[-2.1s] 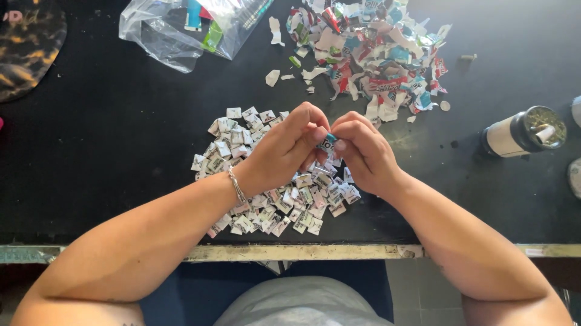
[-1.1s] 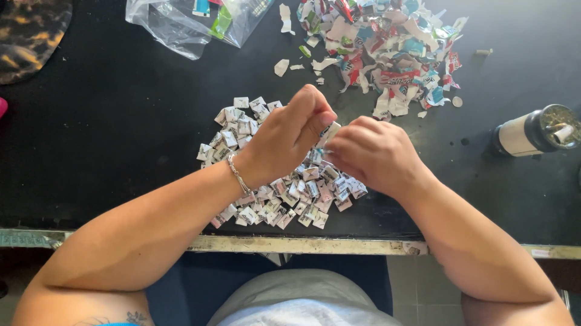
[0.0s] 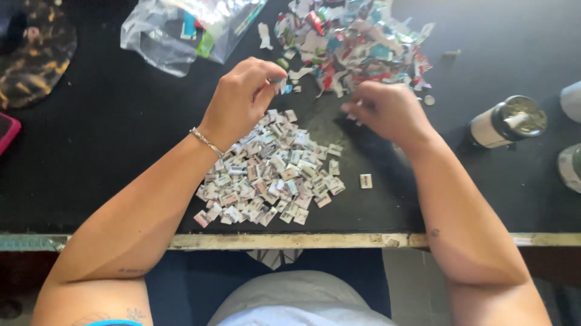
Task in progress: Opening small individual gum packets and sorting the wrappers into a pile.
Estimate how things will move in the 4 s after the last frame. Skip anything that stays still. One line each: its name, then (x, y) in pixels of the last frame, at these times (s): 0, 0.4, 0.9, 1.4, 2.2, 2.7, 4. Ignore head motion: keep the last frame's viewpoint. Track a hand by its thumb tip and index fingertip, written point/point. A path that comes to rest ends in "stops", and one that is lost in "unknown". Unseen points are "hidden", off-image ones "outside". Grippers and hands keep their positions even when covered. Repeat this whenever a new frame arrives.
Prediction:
green gum packet: (205, 44) (205, 44) (205, 44) (195, 35) (321, 114) (328, 121) (334, 122)
left hand: (275, 84)/(282, 76) (306, 76)/(322, 60) (190, 43)/(185, 42) (208, 43)/(192, 29) (312, 96)/(313, 96) (322, 108)/(323, 111) (329, 115)/(325, 119)
right hand: (346, 108)/(357, 104) (372, 92)/(368, 86) (367, 76)/(368, 82) (362, 84)/(362, 89) (333, 112)/(317, 116) (339, 112)/(318, 119) (335, 128)/(327, 142)

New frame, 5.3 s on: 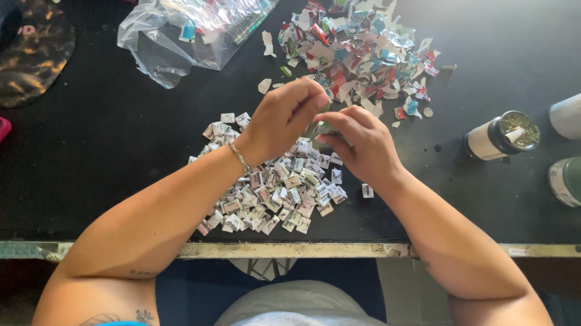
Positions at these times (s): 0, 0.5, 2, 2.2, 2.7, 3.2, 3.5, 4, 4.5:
green gum packet: (323, 129) (320, 135) (343, 125) (339, 130) (331, 131) (333, 128) (337, 127) (330, 119) (334, 129)
left hand: (322, 97)/(324, 104) (313, 35)/(323, 17) (325, 101)/(320, 100) (315, 103)/(306, 104) (292, 84)/(289, 85) (323, 108)/(318, 107) (323, 112)/(319, 119) (315, 90)/(320, 107) (322, 97)/(321, 109)
right hand: (320, 134)/(320, 119) (316, 145)/(308, 122) (324, 136)/(335, 100) (323, 137)/(328, 114) (319, 138)/(319, 116) (324, 136)/(329, 103) (322, 134)/(324, 104) (329, 123)/(325, 131) (320, 136)/(329, 112)

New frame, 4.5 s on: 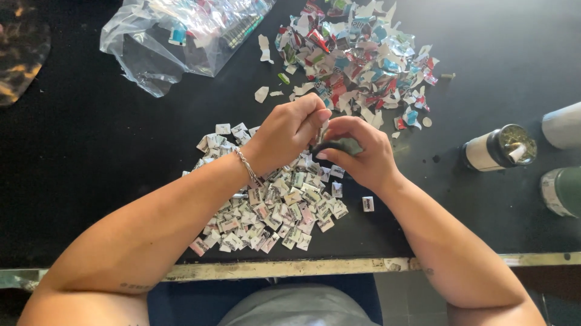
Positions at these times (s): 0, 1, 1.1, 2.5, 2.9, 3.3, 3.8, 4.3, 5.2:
green gum packet: (336, 145) (343, 134) (349, 130) (341, 133) (336, 135) (348, 130) (341, 138) (353, 116) (327, 140)
left hand: (324, 112)/(323, 124) (326, 124)/(322, 131) (317, 115)/(311, 124) (328, 124)/(325, 122) (332, 114)/(332, 122) (333, 124)/(337, 132) (329, 121)/(330, 117) (334, 129)/(334, 138) (332, 122)/(332, 119)
right hand: (321, 151)/(330, 126) (329, 136)/(333, 117) (334, 132)/(338, 113) (340, 140)/(331, 127) (340, 151)/(334, 121) (341, 140)/(350, 115) (346, 132)/(323, 125) (362, 118)/(346, 107) (332, 138)/(339, 111)

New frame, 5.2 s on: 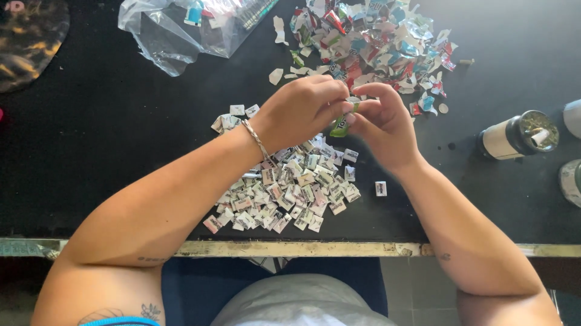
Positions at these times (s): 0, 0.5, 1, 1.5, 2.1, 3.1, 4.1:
green gum packet: (342, 122) (345, 123) (343, 124) (344, 103) hidden (330, 101) (336, 94)
left hand: (348, 102)/(348, 101) (349, 105)/(351, 111) (356, 98)/(362, 115) (347, 79)/(345, 100) (356, 104)/(358, 109) (342, 105)/(344, 109) (332, 90)/(340, 92)
right hand: (347, 120)/(354, 93) (359, 106)/(361, 105) (359, 115)/(360, 116) (369, 114)/(375, 112) (371, 112)/(352, 120) (410, 83)/(403, 74) (339, 133)/(330, 121)

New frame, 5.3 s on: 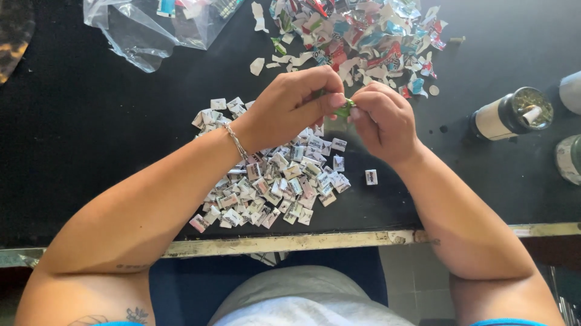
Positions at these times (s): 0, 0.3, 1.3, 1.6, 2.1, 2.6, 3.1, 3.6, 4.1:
green gum packet: (343, 109) (329, 117) (344, 92) (335, 101) (327, 84) (329, 84) (330, 92) (314, 68) (294, 61)
left hand: (339, 98)/(347, 100) (330, 97)/(333, 116) (338, 91)/(342, 89) (330, 86)/(337, 98) (325, 65)/(324, 88) (336, 87)/(334, 84) (336, 96)/(337, 90) (322, 64)/(319, 70) (317, 60)/(301, 72)
right hand: (354, 106)/(347, 103) (338, 121)/(336, 114) (348, 98)/(352, 97) (336, 108)/(344, 109) (366, 86)/(350, 75) (350, 97)/(351, 91) (340, 109)/(356, 120) (334, 125)/(328, 118) (331, 112)/(321, 103)

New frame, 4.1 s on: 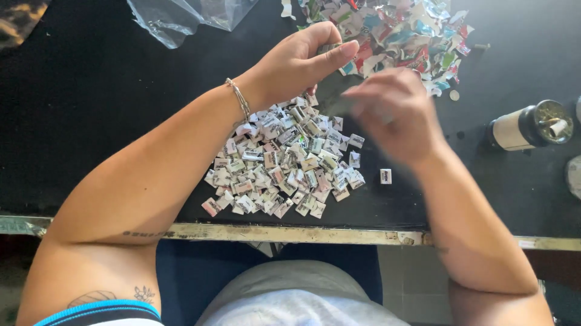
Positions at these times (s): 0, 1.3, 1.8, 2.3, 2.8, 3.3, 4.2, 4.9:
green gum packet: (329, 49) (356, 79) (363, 88) (361, 85) (374, 104) (379, 102) (370, 119) (357, 89)
left hand: (354, 50)/(332, 62) (351, 70)/(356, 73) (362, 77)/(356, 81) (362, 63)/(364, 67) (372, 87)/(373, 93) (382, 107)/(371, 91) (368, 107)/(372, 118) (357, 99)/(347, 100)
right hand: (356, 106)/(347, 96) (391, 83)/(383, 75) (362, 99)/(364, 111) (345, 124)/(344, 119) (376, 103)/(362, 105) (380, 104)/(360, 117) (389, 87)/(382, 106) (443, 66)/(474, 39)

